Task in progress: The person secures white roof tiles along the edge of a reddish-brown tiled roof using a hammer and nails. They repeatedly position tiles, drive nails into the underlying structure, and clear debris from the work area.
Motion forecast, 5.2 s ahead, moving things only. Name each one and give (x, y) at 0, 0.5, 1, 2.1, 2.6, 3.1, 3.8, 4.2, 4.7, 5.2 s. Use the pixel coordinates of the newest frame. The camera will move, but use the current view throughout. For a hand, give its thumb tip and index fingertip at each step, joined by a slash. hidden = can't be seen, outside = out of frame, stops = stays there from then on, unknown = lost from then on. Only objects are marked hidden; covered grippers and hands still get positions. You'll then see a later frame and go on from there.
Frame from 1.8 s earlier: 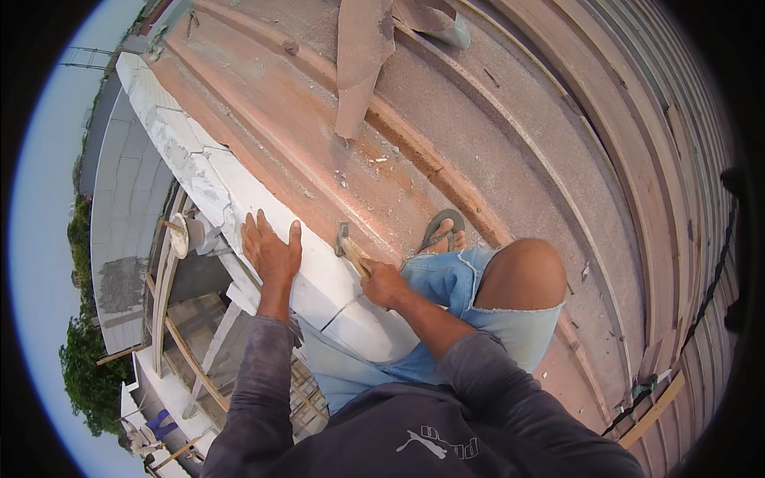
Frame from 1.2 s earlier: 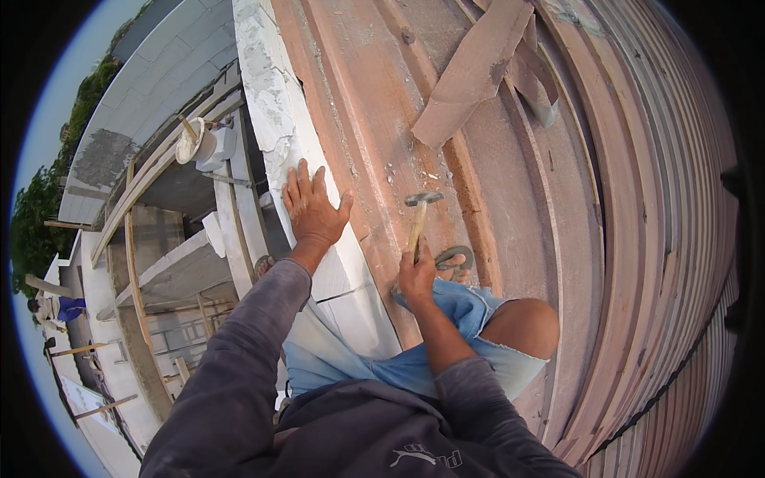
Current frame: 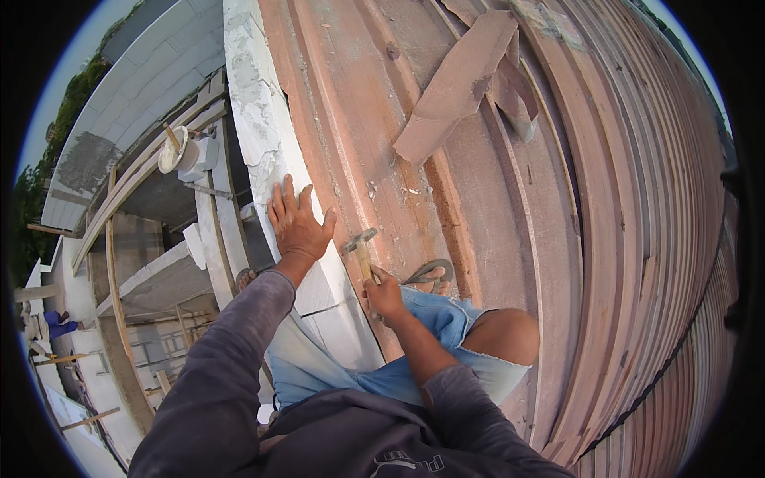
wooden-handled hammer: (366, 268) (377, 258) (361, 273) (359, 299) (261, 293) (259, 294) (294, 315) (393, 337) (443, 273) (384, 313)
long metal nail: hidden hidden hidden hidden hidden hidden (498, 366) (501, 315) (408, 280) (369, 264)
left hand: (329, 212)/(305, 186) (327, 215)/(305, 187) (326, 212)/(306, 187) (384, 256)/(376, 270) (268, 247)/(268, 260) (269, 252)/(269, 261) (302, 262)/(301, 282) (403, 270)/(410, 304) (466, 249)/(456, 245) (365, 275)/(364, 262)
right hand: (365, 282)/(370, 266) (370, 277)/(381, 262) (355, 289)/(361, 279) (430, 381)/(452, 348) (453, 385)/(453, 383) (438, 343)/(438, 341) (490, 372)/(487, 375) (489, 349)/(486, 351) (432, 285)/(427, 286) (379, 317)/(388, 311)

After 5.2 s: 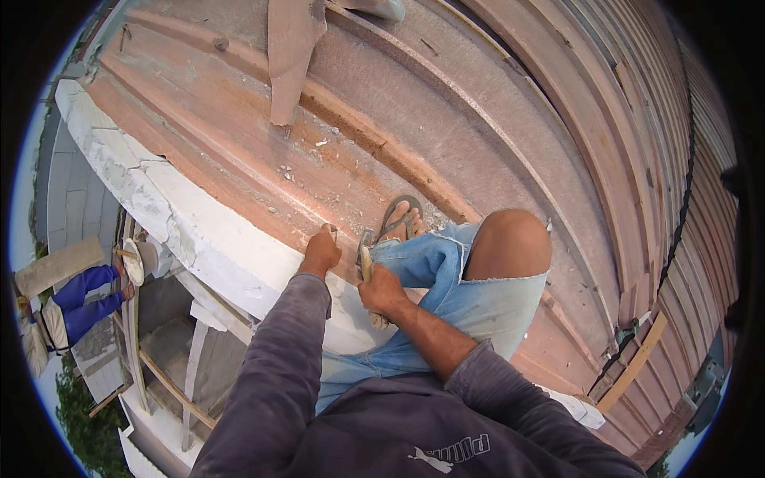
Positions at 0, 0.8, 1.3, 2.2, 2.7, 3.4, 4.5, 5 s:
wooden-handled hammer: (368, 276) (385, 256) (384, 249) (371, 274) (378, 247) (370, 265) (374, 265) (368, 277)
long metal nail: (336, 234) (361, 263) (361, 263) hidden hidden hidden hidden hidden
left hand: (338, 247)/(331, 235) (361, 276)/(354, 267) (359, 276)/(350, 271) (352, 276)/(348, 268) (287, 211)/(275, 199) (257, 230)/(225, 223) stops
right hand: (363, 284)/(372, 271) (377, 277)/(389, 254) (381, 272)/(389, 250) (372, 281)/(376, 269) (377, 276)/(377, 259) (373, 283)/(371, 265) (371, 277)/(377, 263) (369, 293)/(372, 282)

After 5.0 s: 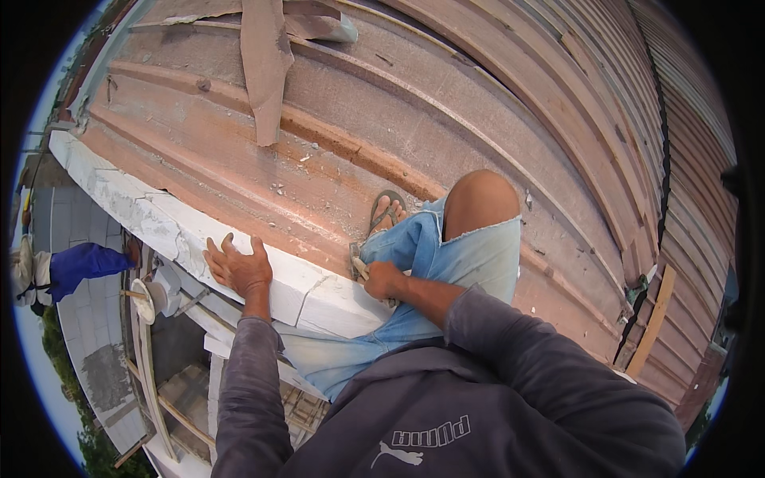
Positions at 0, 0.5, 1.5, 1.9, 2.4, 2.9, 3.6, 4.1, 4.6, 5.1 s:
wooden-handled hammer: (365, 271) (365, 275) (356, 242) (333, 285) (230, 321) (222, 327) (249, 316) (256, 312) (267, 317) (268, 327)
long metal nail: hidden hidden hidden hidden hidden hidden hidden (251, 185) (195, 194) (211, 201)
left hand: (252, 241)/(227, 237) (254, 240)/(228, 236) (261, 238)/(234, 238) (314, 238)/(317, 248) (203, 290)/(201, 292) (206, 289)/(204, 295) (228, 282)/(226, 291) (246, 285)/(240, 293) (276, 301)/(258, 302) (277, 312)/(259, 313)
right hand: (368, 284)/(370, 276) (373, 288)/(376, 283) (363, 262)/(361, 239) (380, 313)/(366, 273) (520, 243)/(519, 243) (466, 265)/(466, 262) (437, 234)/(439, 230) (242, 177)/(244, 179) (189, 192)/(194, 194) (189, 208)/(192, 206)

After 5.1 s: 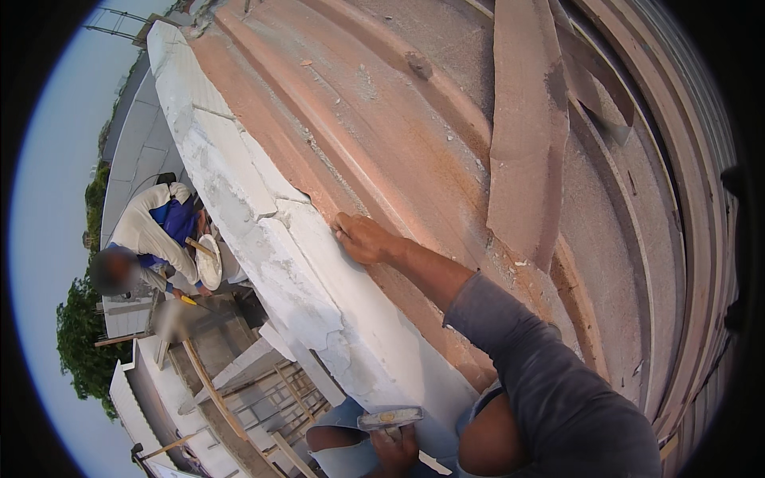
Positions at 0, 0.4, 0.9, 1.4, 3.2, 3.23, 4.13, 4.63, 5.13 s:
wooden-handled hammer: (393, 433) (352, 454) (421, 291) (375, 246) (373, 260) (373, 260) (371, 261) (397, 258) (401, 254)
long metal nail: (383, 258) (418, 299) (366, 244) (317, 190) (329, 209) (329, 209) (328, 205) (335, 203) (337, 215)
left hand: (410, 422)/(387, 411) (362, 426)/(347, 411) (424, 241)/(417, 239) (314, 196)/(312, 184) (327, 215)/(322, 212) (327, 214)/(322, 211) (325, 213)/(317, 212) (330, 206)/(324, 204) (335, 214)/(328, 215)
right hand: (335, 234)/(338, 230) (409, 306)/(404, 307) (438, 284)/(423, 308) (371, 252)/(374, 263) (376, 266)/(378, 269) (375, 267)/(377, 270) (370, 272)/(374, 280) (399, 272)/(401, 284) (401, 265)/(401, 266)

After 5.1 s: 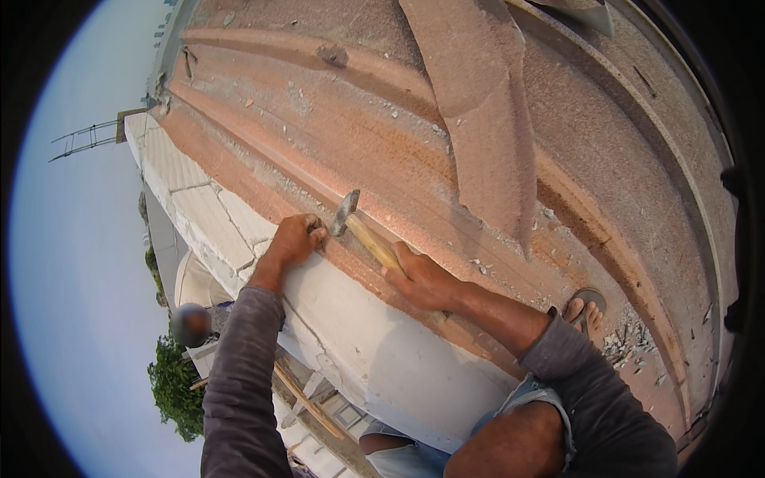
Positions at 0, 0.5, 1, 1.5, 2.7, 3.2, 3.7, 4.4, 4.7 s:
wooden-handled hammer: (386, 257) (368, 237) (366, 233) (365, 225) (353, 245) (353, 234) (345, 245) (355, 266) (356, 267)
left hand: (324, 232)/(320, 234) (324, 235)/(318, 235) (322, 238)/(315, 236) (322, 247)/(319, 239) (275, 258)/(256, 233) (259, 265)/(224, 257) (257, 264)/(223, 255) unknown
right hand: (385, 270)/(393, 267) (370, 249)/(365, 217) (362, 233)/(354, 206) (366, 238)/(356, 211) (354, 250)/(344, 217) (356, 253)/(349, 223) (349, 262)/(342, 231) (354, 269)/(347, 244) (354, 269)/(351, 244)

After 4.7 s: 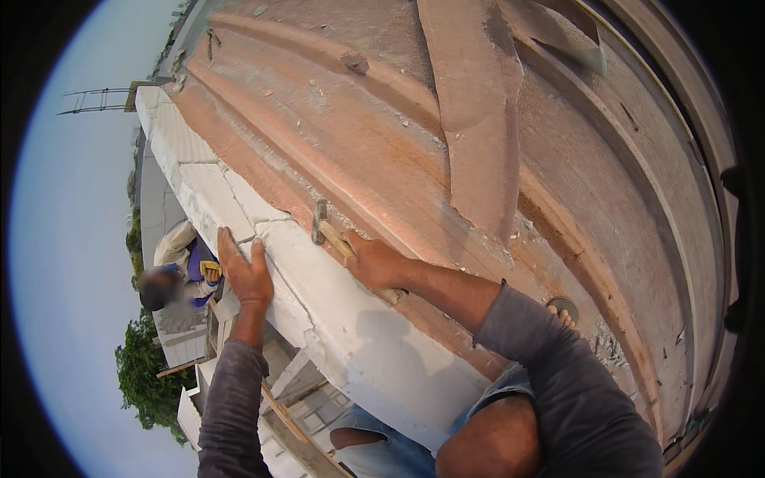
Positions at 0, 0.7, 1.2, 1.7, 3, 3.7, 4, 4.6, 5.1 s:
wooden-handled hammer: (349, 256) (350, 259) (412, 279) (354, 323) (382, 322) (379, 323) (499, 434) (539, 469) (565, 474)
left hand: (256, 243)/(224, 230) (258, 242)/(226, 229) (267, 239)/(232, 226) (278, 232)/(244, 221) (314, 268)/(307, 247) (303, 243)/(298, 230) (298, 229)/(291, 217) (471, 416)/(478, 397) (478, 415)/(474, 399)
right hand: (347, 257)/(346, 235) (346, 267)/(348, 249) (391, 289)/(387, 270) (333, 324)/(327, 297) (343, 311)/(365, 310) (338, 312)/(344, 311) (472, 417)/(474, 412) (533, 453)/(537, 453) (561, 460)/(565, 457)

